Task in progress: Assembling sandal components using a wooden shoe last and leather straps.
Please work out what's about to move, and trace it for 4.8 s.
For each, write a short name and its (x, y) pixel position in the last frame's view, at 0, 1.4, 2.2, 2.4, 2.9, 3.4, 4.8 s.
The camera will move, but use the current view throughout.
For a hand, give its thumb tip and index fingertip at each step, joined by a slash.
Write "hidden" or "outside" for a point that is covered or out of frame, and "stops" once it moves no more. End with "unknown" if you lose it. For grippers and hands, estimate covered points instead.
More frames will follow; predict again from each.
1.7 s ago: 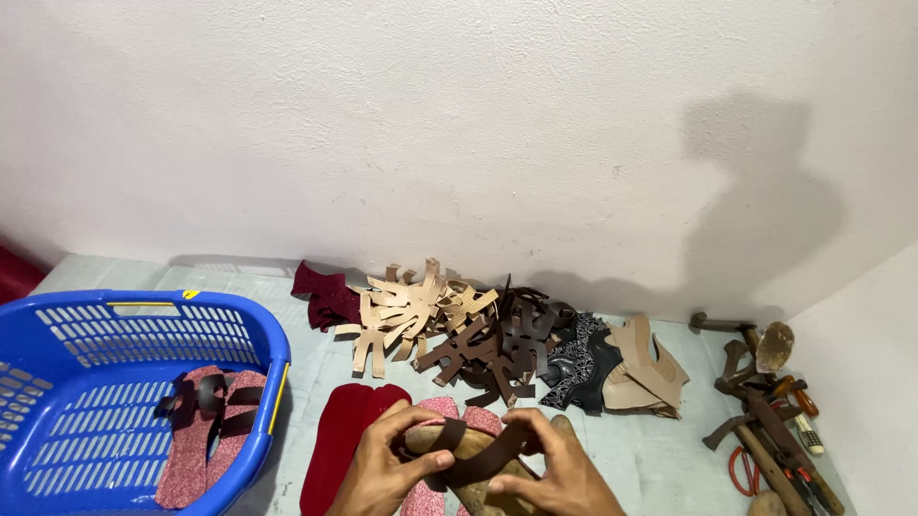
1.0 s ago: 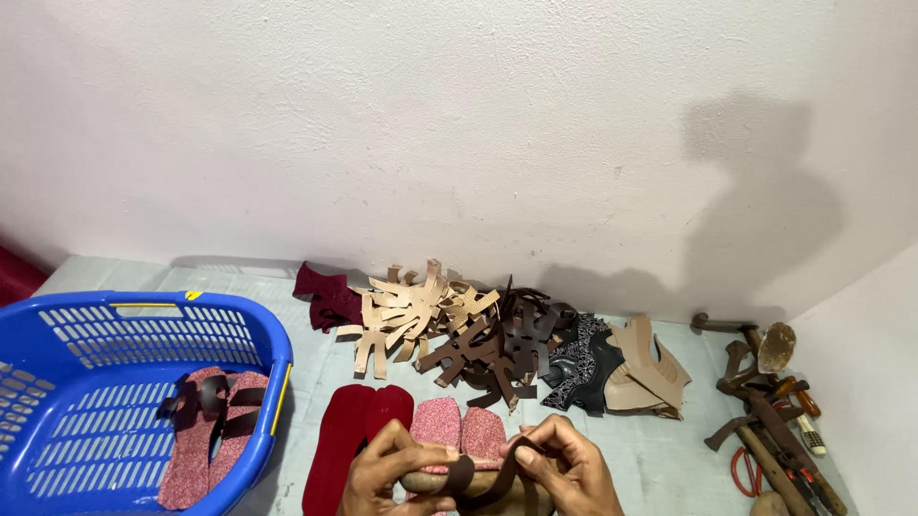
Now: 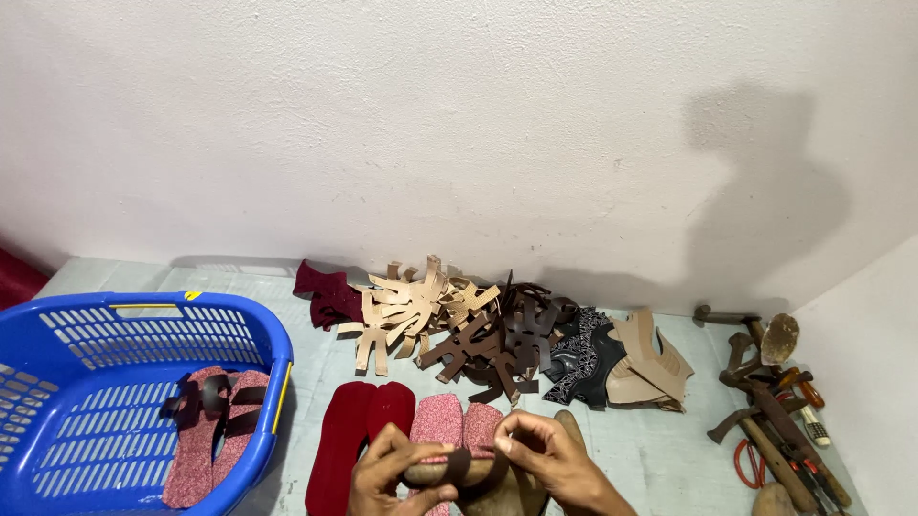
pink sandal with brown leather straps: (462, 464) (455, 460) (456, 460) (444, 451) (441, 463) (444, 459) (463, 490)
wooden shoe last with black cord: (488, 484) (482, 480) (482, 475) (474, 451) (462, 384) (444, 376) (486, 401)
left hand: (455, 493)/(445, 449) (459, 483)/(449, 475) (457, 474)/(440, 454) (445, 456)/(450, 449) (408, 428)/(434, 421) (398, 431)/(444, 436) (429, 454)/(470, 444)
right hand: (500, 446)/(499, 445) outside/(487, 402) outside/(480, 399) (489, 487)/(490, 394) (482, 460)/(490, 449) (490, 458)/(484, 455) (485, 462)/(511, 396)

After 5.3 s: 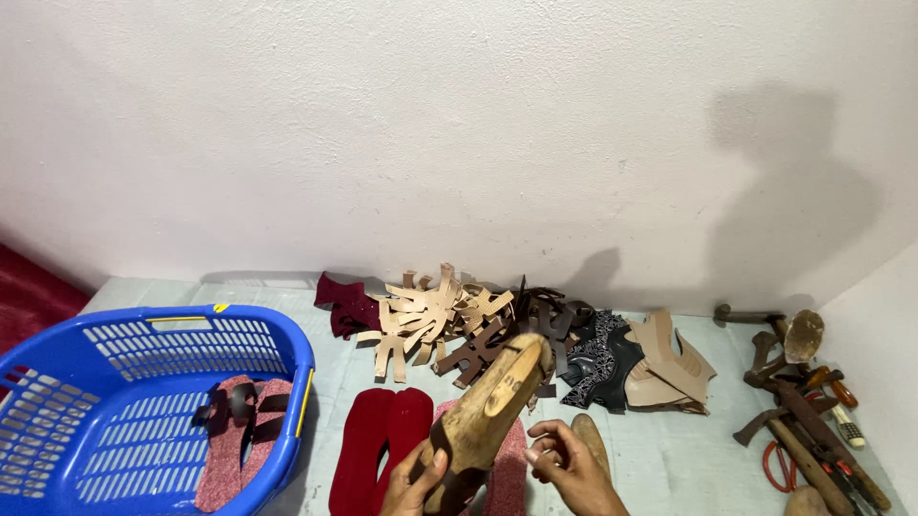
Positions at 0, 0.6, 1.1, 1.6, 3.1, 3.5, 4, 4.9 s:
pink sandal with brown leather straps: (452, 484) (432, 491) (428, 494) (412, 482) outside outside outside outside
wooden shoe last with black cord: (485, 413) (493, 497) (489, 499) (467, 467) (715, 459) (699, 449) (677, 447) (677, 447)
left hand: (440, 451)/(450, 438) (402, 515)/(412, 486) outside/(420, 484) (413, 494)/(413, 467) outside/(550, 514) outside outside/(573, 513) outside/(592, 455)
right hand: (528, 453)/(531, 438) (559, 463)/(539, 457) (554, 474)/(537, 453) (587, 461)/(589, 438) (659, 504)/(682, 491) (638, 489)/(661, 485) (669, 470)/(688, 459) outside/(595, 488)

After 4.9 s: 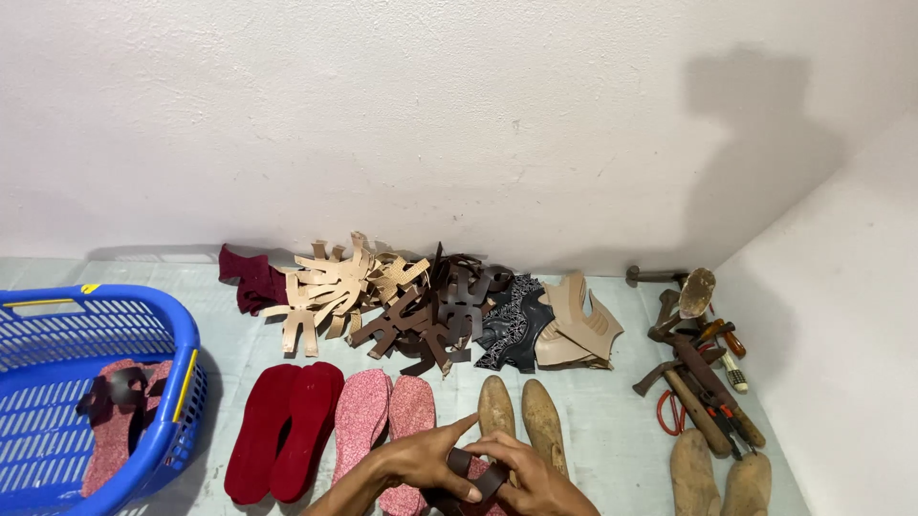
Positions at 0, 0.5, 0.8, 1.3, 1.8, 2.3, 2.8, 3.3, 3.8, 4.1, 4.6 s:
pink sandal with brown leather straps: (478, 482) (495, 441) (499, 436) (506, 434) (508, 430) (508, 433) (503, 434) (499, 437) (503, 433) (502, 430) (483, 437)
left hand: (472, 498)/(477, 420) (474, 422)/(465, 397) (479, 422)/(468, 398) (456, 425)/(430, 378) (480, 448)/(465, 384) (480, 450)/(470, 383) (468, 402)/(467, 391) (460, 409)/(466, 396) (461, 406)/(480, 403) (480, 451)/(478, 393) (459, 459)/(456, 403)
right hand: (484, 485)/(467, 452) (504, 457)/(496, 414) (509, 444)/(509, 403) (532, 445)/(523, 389) (529, 447)/(525, 392) (528, 450)/(527, 394) (522, 448)/(523, 397) (513, 448)/(519, 400) (518, 445)/(524, 396) (518, 443)/(526, 393) (502, 456)/(513, 405)

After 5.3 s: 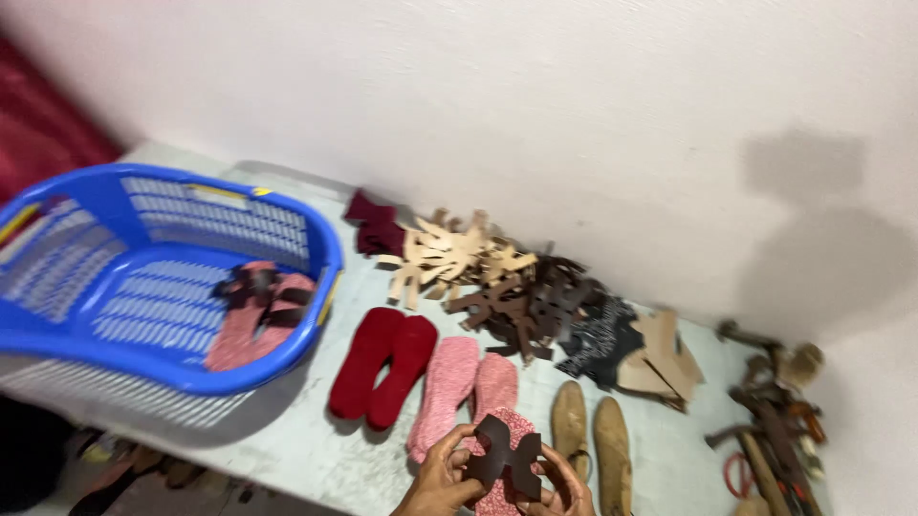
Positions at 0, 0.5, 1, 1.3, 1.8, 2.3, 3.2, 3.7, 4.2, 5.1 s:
pink sandal with brown leather straps: (503, 462) outside (330, 504) (247, 490) (207, 433) (215, 333) (272, 289) (280, 299) (272, 311) (277, 308)
left hand: (481, 485)/(477, 430) outside outside outside/(159, 499) (83, 488)/(79, 415) (122, 335)/(136, 285) (237, 263)/(240, 237) (247, 278)/(253, 253) (229, 283)/(223, 250) (198, 323)/(229, 312)
right hand: (527, 497)/(540, 446) outside/(455, 482) outside/(353, 486) outside/(256, 463) (188, 468)/(215, 402) (185, 342)/(212, 281) (258, 261)/(280, 227) (262, 274)/(284, 240) (278, 295)/(301, 250) (239, 367)/(276, 330)

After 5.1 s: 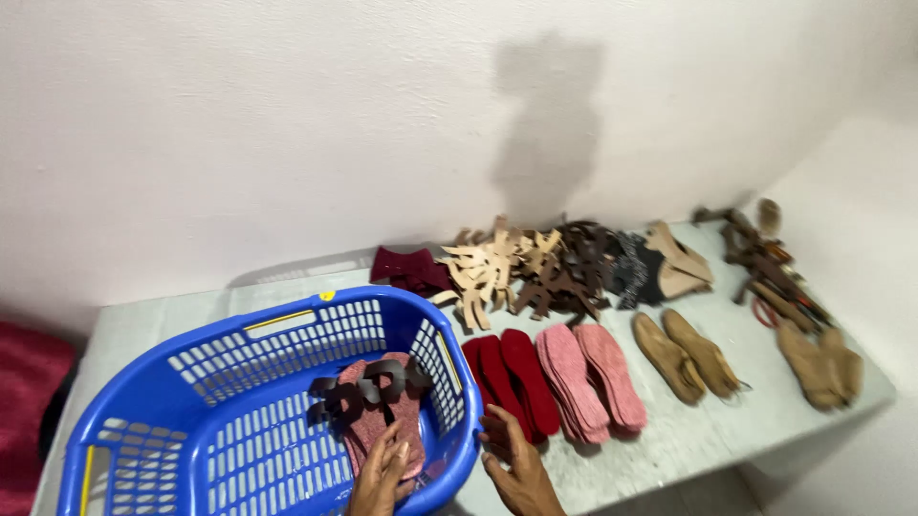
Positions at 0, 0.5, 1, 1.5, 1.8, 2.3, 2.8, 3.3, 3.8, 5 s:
pink speckled insole: (571, 378) (571, 378) (571, 378) (571, 378) (571, 378) (571, 378) (565, 385) (564, 385) (578, 366) (632, 380)
left hand: (402, 444)/(398, 423) (465, 506)/(463, 478) (574, 506)/(559, 484) (613, 471)/(599, 462) (603, 441)/(588, 437) (590, 377)/(575, 375) (576, 371)/(551, 359) (580, 373)/(556, 364) (581, 362)/(560, 352) (652, 372)/(641, 371)
right hand: (485, 456)/(491, 407) outside/(585, 490) outside/(646, 493) (677, 491)/(672, 461) (661, 458)/(655, 427) (641, 380)/(631, 361) (590, 371)/(585, 359) (585, 373)/(582, 366) (600, 363)/(603, 350) (717, 374)/(719, 366)

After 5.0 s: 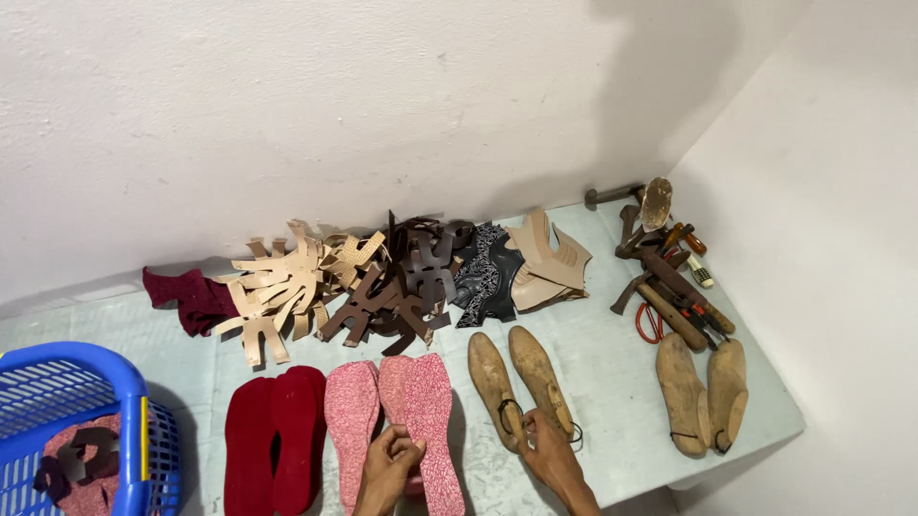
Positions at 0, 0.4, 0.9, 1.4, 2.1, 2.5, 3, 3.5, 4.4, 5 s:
wooden shoe last with black cord: (495, 387) (495, 387) (495, 387) (493, 392) (410, 414) (351, 430) (332, 428) (315, 417) (246, 405) (219, 410)
pink speckled insole: (430, 434) (446, 413) (446, 410) (430, 424) (375, 449) (314, 453) (285, 428) (257, 398) (144, 409) hidden
left hand: (423, 443)/(414, 440) (444, 422)/(433, 419) (446, 422)/(433, 424) (430, 438)/(420, 438) (381, 465)/(361, 434) (317, 478)/(296, 438) (296, 492)/(245, 431) (285, 489)/(260, 401) (218, 449)/(172, 385) (157, 437)/(112, 399)
right hand: (515, 438)/(526, 424) (516, 412)/(530, 376) (490, 408)/(513, 359) (499, 416)/(522, 367) (425, 475)/(429, 403) (358, 494)/(379, 413) (352, 466)/(374, 407) (331, 454)/(358, 393) (302, 468)/(300, 443) (310, 491)/(314, 477)

